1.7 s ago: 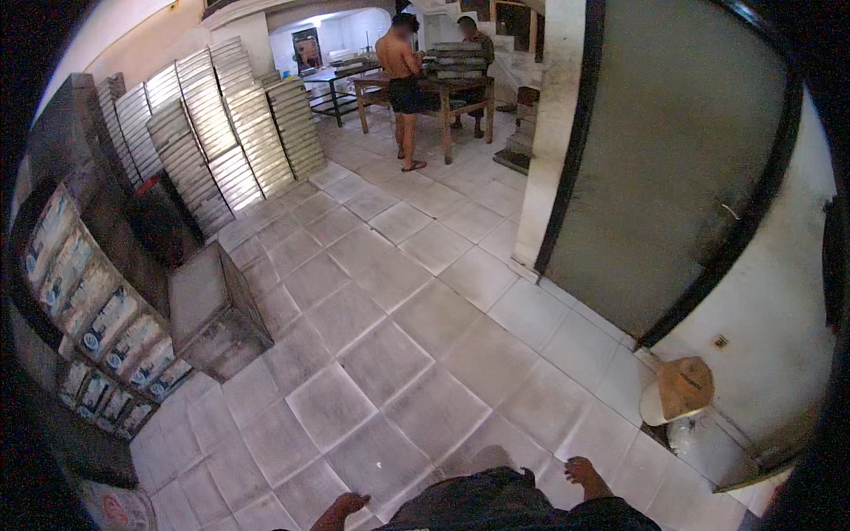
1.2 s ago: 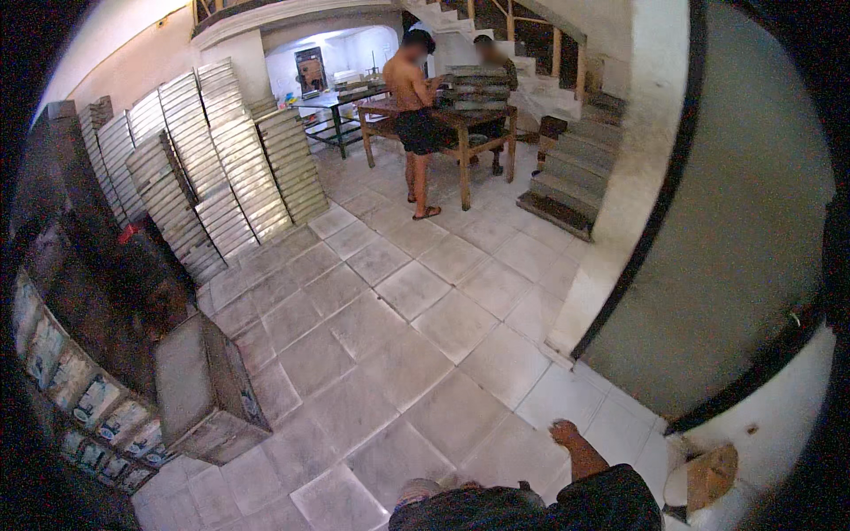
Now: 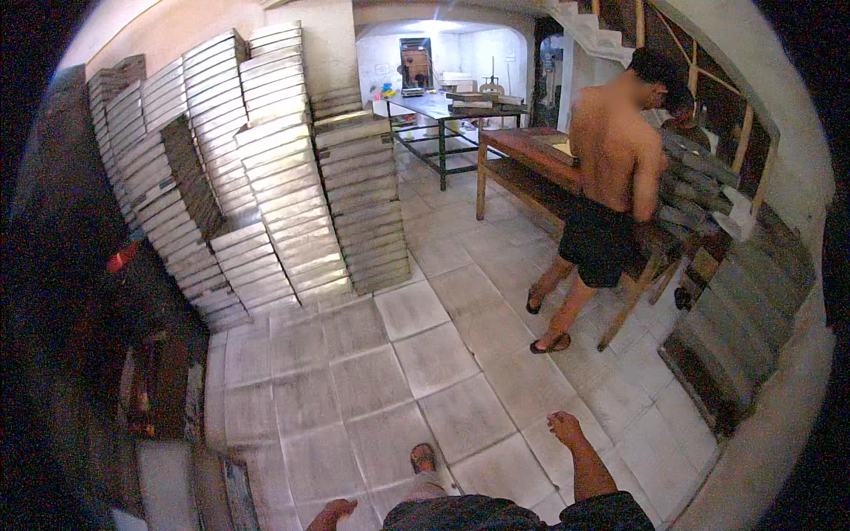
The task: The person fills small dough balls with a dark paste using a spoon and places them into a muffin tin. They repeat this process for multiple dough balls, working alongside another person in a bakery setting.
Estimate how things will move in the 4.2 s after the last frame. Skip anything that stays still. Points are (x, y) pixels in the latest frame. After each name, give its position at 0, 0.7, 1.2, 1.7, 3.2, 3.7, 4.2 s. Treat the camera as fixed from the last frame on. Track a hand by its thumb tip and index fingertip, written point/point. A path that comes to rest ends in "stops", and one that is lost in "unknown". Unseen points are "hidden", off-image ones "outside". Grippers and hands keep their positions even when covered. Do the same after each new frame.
metal baking tin with nine dark circles: hidden (321, 106) (321, 106) (354, 116) (366, 112) (398, 88) (426, 69)
left hand: (358, 500)/(350, 509) (367, 178)/(363, 183) (343, 116)/(336, 115) (351, 133)/(347, 133) (358, 121)/(354, 125) unknown
right hand: (547, 428)/(546, 426) (546, 370)/(548, 375) (482, 224)/(487, 230) (492, 180)/(493, 183) (505, 153)/(509, 151) (502, 154)/(506, 152) (493, 152)/(498, 149)

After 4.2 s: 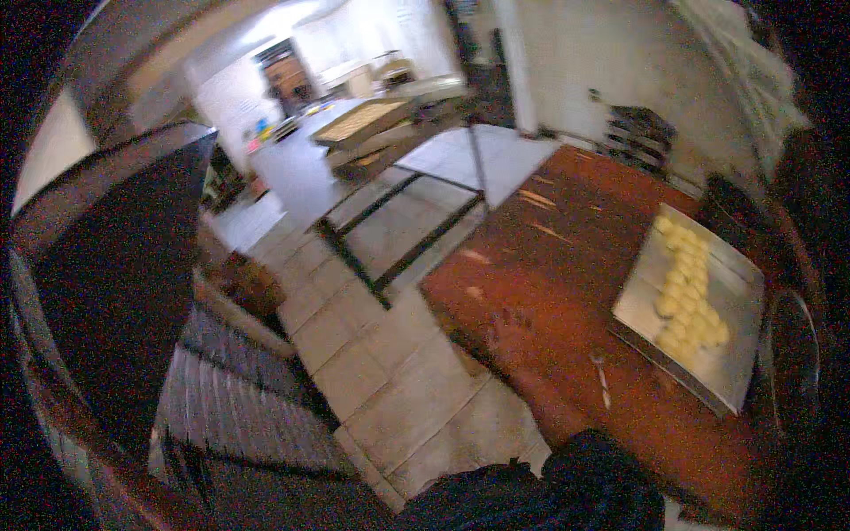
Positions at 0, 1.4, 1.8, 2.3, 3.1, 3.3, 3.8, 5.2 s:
metal baking tin with nine dark circles: (113, 292) (564, 220) (562, 220) (562, 220) (557, 232) (556, 234) (547, 234) (547, 234)
pastry brush with red handle: hidden (736, 216) (736, 216) (728, 208) (732, 209) (655, 221) (536, 179) (581, 265)
right hand: (490, 330)/(497, 309) (714, 319)/(718, 312) (766, 255)/(767, 243) (724, 218)/(730, 220) (764, 236)/(760, 225) (685, 254)/(687, 247) (542, 190)/(539, 186) (586, 280)/(582, 273)

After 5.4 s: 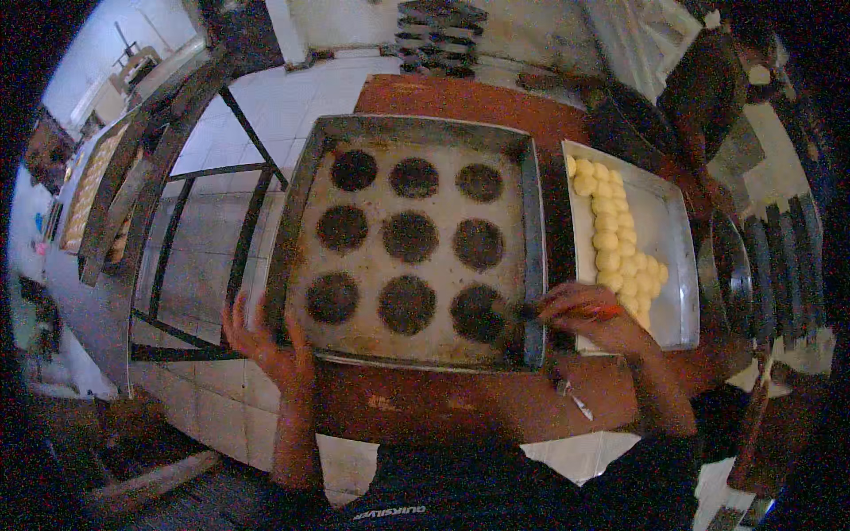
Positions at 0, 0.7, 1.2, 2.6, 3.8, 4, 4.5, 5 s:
metal baking tin with nine dark circles: (410, 239) (389, 255) (396, 257) (412, 237) stops
pastry brush with red handle: (558, 312) (666, 125) hidden (638, 129) (638, 129) (638, 129) hidden hidden
metal spoon: (574, 397) (574, 397) (574, 397) (589, 397) (694, 266) (685, 259) (724, 293) (582, 383)
dough ball: (608, 280) (608, 280) (608, 280) (608, 280) (489, 327) (485, 320) (499, 318) (539, 378)
left hand: (281, 311)/(260, 293) (350, 157)/(329, 143) (345, 156)/(338, 153) (567, 312)/(573, 301) (456, 289)/(459, 300) (470, 308)/(450, 304) (490, 317)/(473, 291) (531, 357)/(529, 342)
right hand: (558, 326)/(550, 317) (661, 118)/(668, 119) (654, 112)/(650, 113) (574, 409)/(574, 402) (686, 278)/(686, 275) (675, 274)/(677, 271) (712, 295)/(706, 281) (572, 375)/(563, 356)

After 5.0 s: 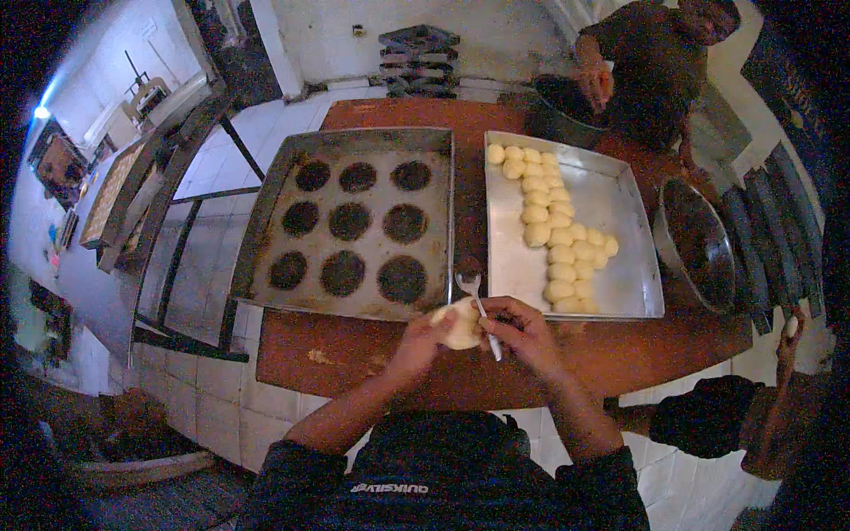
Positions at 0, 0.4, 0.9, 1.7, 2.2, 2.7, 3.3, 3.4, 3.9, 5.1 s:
metal spoon: (481, 311) (457, 300) (511, 350) hidden hidden hidden (515, 344) stops
dough ball: (458, 325) (437, 298) (467, 303) (476, 328) (472, 337) (473, 344) (439, 364) (431, 363) (410, 311) (415, 272)
left hand: (458, 312)/(460, 303) (428, 314)/(435, 302) (444, 324)/(453, 297) (471, 300)/(483, 311) (469, 300)/(483, 310) (465, 309)/(479, 327) (427, 277)/(483, 296) (384, 259)/(474, 265) (452, 322)/(437, 298) (410, 292)/(429, 255)
right hand: (488, 319)/(481, 303) (473, 350)/(467, 316) (509, 368)/(519, 327) (493, 335)/(490, 315) (489, 339)/(489, 321) (487, 335)/(485, 310) (451, 384)/(448, 370) (445, 380)/(446, 370) (448, 321)/(446, 302) (524, 334)/(543, 304)

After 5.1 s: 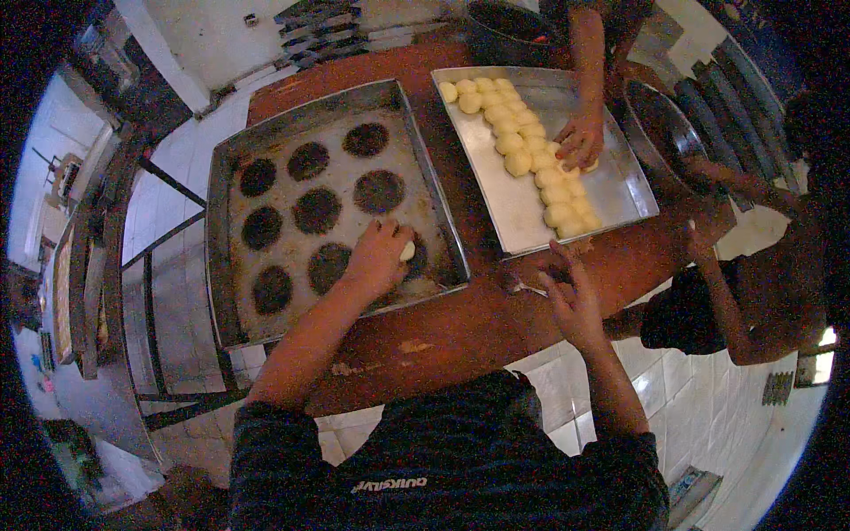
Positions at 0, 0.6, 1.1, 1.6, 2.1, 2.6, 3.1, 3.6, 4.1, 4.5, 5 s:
metal spoon: (529, 288) (533, 288) (534, 288) (530, 292) (542, 302) (675, 134) (628, 139) (630, 150) (660, 140) (536, 212) (483, 267)
dough ball: (518, 163) (518, 163) (518, 163) (518, 163) (518, 163) (492, 172) (411, 242) (389, 264) (446, 237) (516, 257) (468, 269)
left hand: (402, 269)/(409, 224) (401, 265)/(396, 222) (410, 272)/(407, 235) (422, 259)/(404, 216) (497, 177)/(502, 159) (468, 181)/(478, 167) (396, 241)/(381, 231) (383, 262)/(368, 257) (443, 241)/(425, 223) (513, 252)/(505, 240) (460, 288)/(461, 260)
right hand: (541, 279)/(550, 242) (552, 300)/(560, 274) (555, 303)/(560, 283) (555, 305)/(557, 285) (541, 304)/(534, 298) (669, 161)/(665, 157) (636, 143)/(635, 144) (634, 159)/(634, 156) (664, 156)/(656, 154) (542, 243)/(528, 229) (511, 311)/(498, 279)

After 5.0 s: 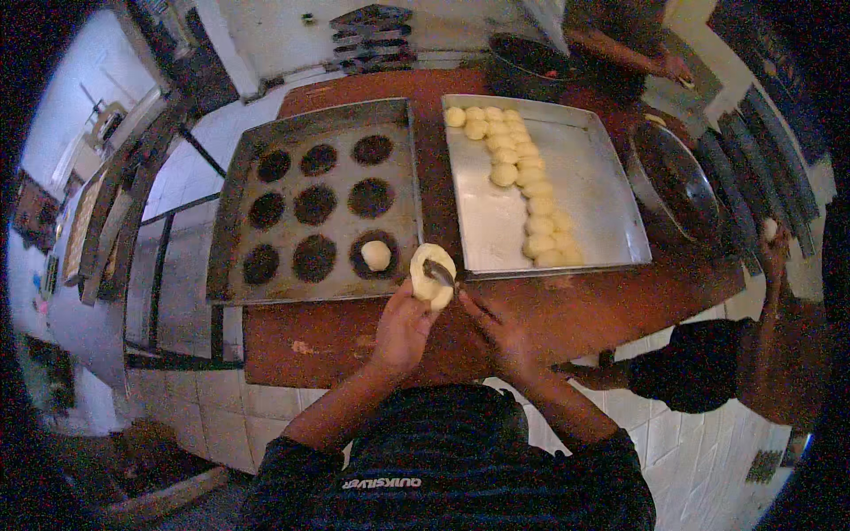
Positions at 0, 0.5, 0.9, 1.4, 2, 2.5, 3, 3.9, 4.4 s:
metal spoon: (450, 280) (492, 311) (500, 317) (513, 326) hidden hidden hidden hidden hidden
dough ball: (432, 276) (453, 279) (469, 293) (477, 309) (455, 310) (441, 330) (389, 312) (311, 254) (324, 256)
left hand: (423, 294)/(431, 270) (435, 312)/(446, 267) (466, 302)/(467, 274) (485, 300)/(482, 285) (445, 279)/(471, 291) (439, 287)/(462, 310) (384, 325)/(388, 256) (289, 283)/(287, 250) (330, 277)/(326, 240)
right hand: (474, 330)/(465, 295) (504, 333)/(506, 293) (475, 323)/(479, 275) (481, 303)/(477, 281) (474, 304)/(475, 295) (473, 321)/(454, 306) (417, 309)/(416, 302) (329, 262)/(307, 230) (501, 298)/(502, 282)

